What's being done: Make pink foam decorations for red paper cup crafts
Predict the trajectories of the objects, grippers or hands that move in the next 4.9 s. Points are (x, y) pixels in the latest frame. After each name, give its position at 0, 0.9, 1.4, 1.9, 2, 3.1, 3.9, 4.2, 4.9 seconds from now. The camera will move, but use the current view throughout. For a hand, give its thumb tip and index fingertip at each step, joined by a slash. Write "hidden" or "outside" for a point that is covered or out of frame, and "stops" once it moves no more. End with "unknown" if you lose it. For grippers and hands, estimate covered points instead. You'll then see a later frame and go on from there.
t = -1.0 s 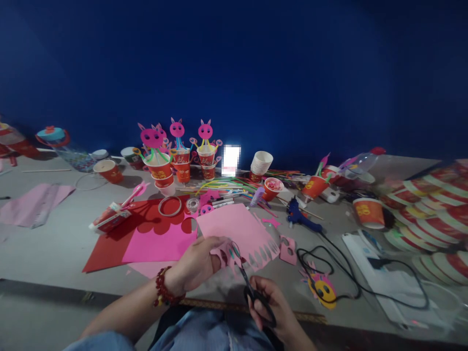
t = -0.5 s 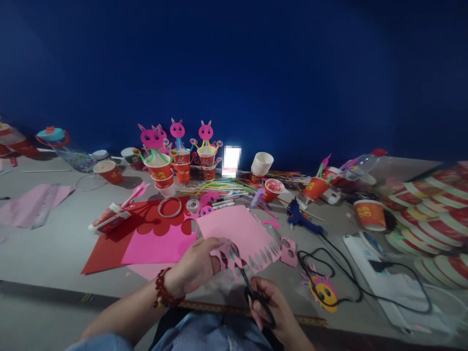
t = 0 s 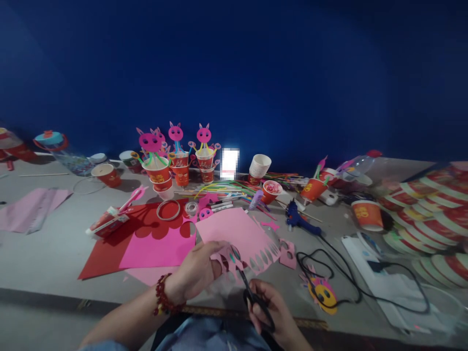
light pink foam sheet with cutouts: (237, 238) (237, 238) (236, 238) (235, 237) (235, 237) (234, 233) (224, 221) (223, 218) (228, 226)
black-handled scissors: (249, 291) (249, 290) (248, 288) (247, 288) (247, 289) (247, 288) (256, 283) (265, 286) (246, 293)
right hand: (252, 307)/(249, 299) (249, 306)/(251, 300) (248, 303)/(251, 300) (247, 301)/(252, 300) (247, 299)/(252, 301) (248, 302)/(252, 299) (262, 277)/(248, 309) (274, 284)/(254, 310) (246, 310)/(251, 312)

